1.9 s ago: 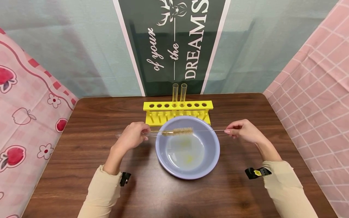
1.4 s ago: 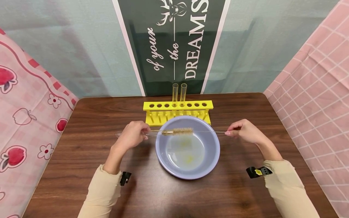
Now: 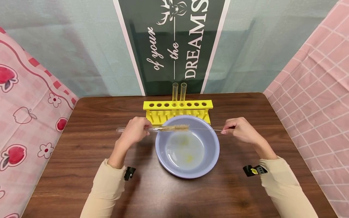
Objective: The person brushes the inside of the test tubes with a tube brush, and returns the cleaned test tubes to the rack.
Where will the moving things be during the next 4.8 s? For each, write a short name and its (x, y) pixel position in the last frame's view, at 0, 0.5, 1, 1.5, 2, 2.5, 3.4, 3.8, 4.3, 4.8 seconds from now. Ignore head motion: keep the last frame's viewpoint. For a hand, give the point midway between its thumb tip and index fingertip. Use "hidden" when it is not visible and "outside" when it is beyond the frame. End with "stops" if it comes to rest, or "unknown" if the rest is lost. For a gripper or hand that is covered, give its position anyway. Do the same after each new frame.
clear glass test tube: (146, 130) (150, 129) (159, 132) (162, 132) stops
wire-handled tube brush: (189, 127) (182, 128) (170, 132) stops
left hand: (151, 132) (155, 132) (164, 134) (166, 135) (168, 135) (169, 134) (168, 133) (168, 133) (169, 134) (168, 136)
right hand: (228, 134) (219, 133) (204, 136) (201, 135) (204, 133) (205, 132) (206, 133) (207, 132) (206, 132) (204, 138)

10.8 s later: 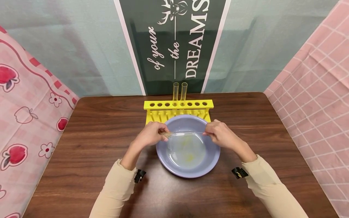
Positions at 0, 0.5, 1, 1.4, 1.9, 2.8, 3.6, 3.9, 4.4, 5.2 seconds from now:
clear glass test tube: (165, 134) (165, 135) (145, 133) (144, 133) (144, 133) (144, 133) (140, 135) (139, 136) (128, 135) (130, 127)
wire-handled tube brush: (171, 134) (171, 135) (189, 130) (188, 128) (189, 129) (190, 130) (191, 131) (191, 131) (202, 132) (202, 134)
left hand: (171, 138) (171, 139) (150, 135) (147, 136) (148, 136) (147, 135) (144, 138) (143, 140) (131, 138) (132, 129)
right hand: (211, 136) (210, 136) (227, 133) (226, 133) (229, 132) (230, 131) (229, 134) (229, 132) (241, 134) (240, 137)

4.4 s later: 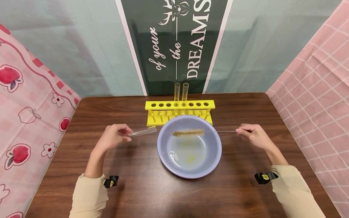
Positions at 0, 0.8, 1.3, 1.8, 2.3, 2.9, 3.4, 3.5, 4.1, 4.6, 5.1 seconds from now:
clear glass test tube: (130, 135) (131, 128) (137, 118) (143, 115) (144, 131) (146, 131) (147, 134) (147, 134) (146, 135) (154, 133) (165, 135)
wire-handled tube brush: (203, 132) (203, 134) (201, 134) (201, 134) (206, 127) (204, 129) (203, 132) (203, 132) (199, 133) (188, 131) (177, 134)
left hand: (132, 138) (133, 129) (140, 121) (146, 120) (148, 131) (152, 132) (150, 134) (150, 134) (150, 135) (158, 134) (168, 136)
right hand: (242, 134) (241, 138) (239, 138) (239, 139) (244, 134) (241, 135) (242, 137) (242, 137) (237, 137) (226, 135) (214, 138)

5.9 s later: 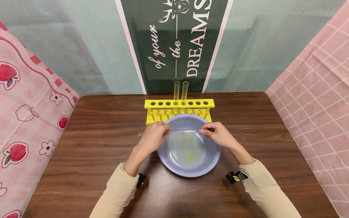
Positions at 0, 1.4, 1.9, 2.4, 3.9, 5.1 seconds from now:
right hand: (204, 134) (207, 136) (207, 136) (209, 135) (207, 141) (209, 138)

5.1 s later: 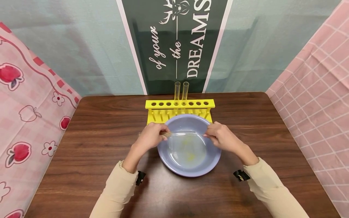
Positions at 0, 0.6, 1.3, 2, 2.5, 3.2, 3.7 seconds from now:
right hand: (209, 138) (208, 137) (213, 136) (214, 134) (215, 134) stops

